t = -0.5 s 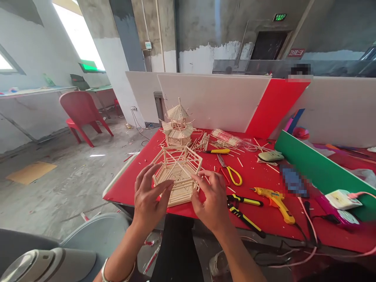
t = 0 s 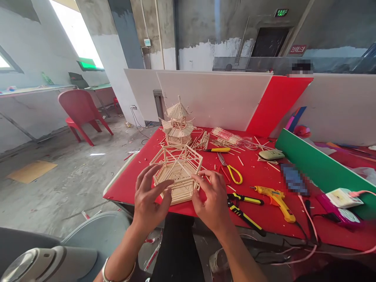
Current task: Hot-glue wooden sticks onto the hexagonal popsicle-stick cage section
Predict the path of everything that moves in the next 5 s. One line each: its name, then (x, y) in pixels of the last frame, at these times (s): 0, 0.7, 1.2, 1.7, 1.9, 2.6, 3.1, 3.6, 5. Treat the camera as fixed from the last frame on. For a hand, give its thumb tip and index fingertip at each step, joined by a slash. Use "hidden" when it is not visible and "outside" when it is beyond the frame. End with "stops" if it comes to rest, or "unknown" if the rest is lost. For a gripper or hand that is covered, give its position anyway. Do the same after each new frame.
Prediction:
left hand: (168, 188)/(175, 183) (168, 190)/(175, 184) (167, 190)/(175, 184) (167, 190)/(175, 184) (168, 190)/(175, 183) (167, 191)/(174, 184) (167, 191)/(174, 184) (167, 191)/(175, 184) (154, 192)/(160, 184)
right hand: (199, 189)/(192, 176) (200, 191)/(192, 176) (199, 190)/(191, 176) (199, 190)/(191, 176) (199, 191)/(192, 176) (200, 191)/(192, 177) (200, 191)/(192, 176) (200, 191)/(191, 176) (206, 165)/(199, 164)

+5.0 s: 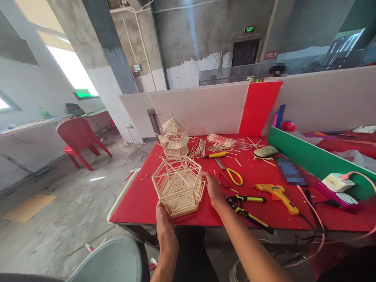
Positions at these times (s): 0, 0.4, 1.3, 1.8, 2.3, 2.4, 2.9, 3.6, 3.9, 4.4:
hexagonal wooden stick cage: (179, 186) (181, 179) stops
thin wooden stick: hidden hidden (215, 185) (215, 185) (212, 173) (217, 167) (209, 191) (197, 184) (196, 183) (196, 181)
left hand: (160, 206)/(164, 197) (155, 186)/(164, 182) (209, 219)/(212, 219) (229, 222)/(231, 229) (216, 223)/(218, 232) (213, 223)/(216, 232) (205, 192)/(205, 194) (199, 187)/(197, 190) (197, 187)/(197, 193) (193, 184)/(195, 184)
right hand: (206, 172)/(199, 171) (211, 186)/(208, 177) (229, 181)/(230, 175) (236, 177)/(234, 176) (210, 173)/(212, 170) (215, 169)/(215, 169) (216, 189)/(209, 186) (198, 178)/(199, 186) stops

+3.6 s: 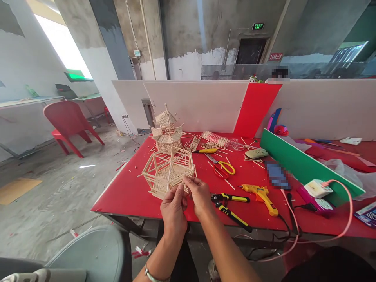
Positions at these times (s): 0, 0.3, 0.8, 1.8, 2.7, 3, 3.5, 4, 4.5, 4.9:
left hand: (183, 185)/(183, 187) (182, 185)/(182, 190) (177, 182)/(179, 182) (179, 175)/(177, 178) stops
right hand: (183, 176)/(184, 183) (182, 174)/(184, 182) (182, 174)/(185, 182) (183, 173)/(183, 181) (183, 173)/(183, 181) (183, 173)/(183, 181) (183, 172)/(184, 182) (185, 178)/(182, 184) (269, 205)/(271, 197) (265, 203)/(263, 203)

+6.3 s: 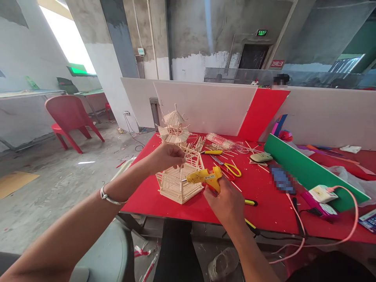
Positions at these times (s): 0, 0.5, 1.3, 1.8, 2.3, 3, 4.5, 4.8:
thin wooden stick: (182, 172) (181, 171) (181, 171) (182, 171) (182, 172) (185, 172) (194, 173) (195, 174)
yellow hot glue gun: (209, 178) (209, 178) (211, 178) (216, 177) (221, 174) (229, 171) (273, 191) (274, 199)
left hand: (186, 162)/(183, 163) (180, 162)/(177, 163) (179, 165)/(176, 167) (182, 165)/(178, 167) (185, 165)/(181, 167) (190, 164)/(185, 166) (194, 170)/(187, 172) (194, 173)/(189, 175)
right hand: (211, 186)/(215, 182) (211, 187)/(214, 183) (214, 187)/(216, 183) (218, 186)/(221, 181) (223, 184)/(226, 178) (229, 182)/(232, 178) (267, 196)/(274, 197) (266, 196)/(275, 202)

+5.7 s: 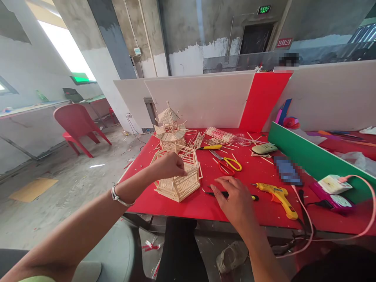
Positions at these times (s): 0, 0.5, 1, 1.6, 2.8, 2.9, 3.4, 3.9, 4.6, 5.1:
right hand: (214, 185)/(215, 180) (214, 187)/(214, 183) (213, 189)/(214, 185) (203, 189)/(200, 188) (191, 179)/(187, 171) stops

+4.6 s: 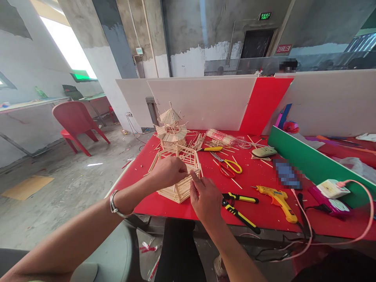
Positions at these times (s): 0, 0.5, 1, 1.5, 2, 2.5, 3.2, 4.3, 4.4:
black and yellow wire-stripper pliers: (235, 206) (235, 206) (235, 206) (235, 206) (235, 206) (235, 206) (235, 206) (240, 198) (240, 197)
left hand: (184, 174)/(182, 179) (184, 174)/(182, 179) (183, 174)/(181, 180) (183, 174)/(183, 179) (184, 169)/(178, 182) (181, 225)/(180, 235) (176, 216)/(166, 200) (169, 208)/(159, 194) (169, 208)/(159, 194)
right hand: (195, 182)/(191, 171) (194, 182)/(191, 171) (194, 182)/(192, 171) (190, 186)/(189, 177) (194, 191)/(193, 200) (206, 197)/(205, 191) (202, 171)/(194, 160) (236, 197)/(240, 192) (238, 196)/(240, 189)

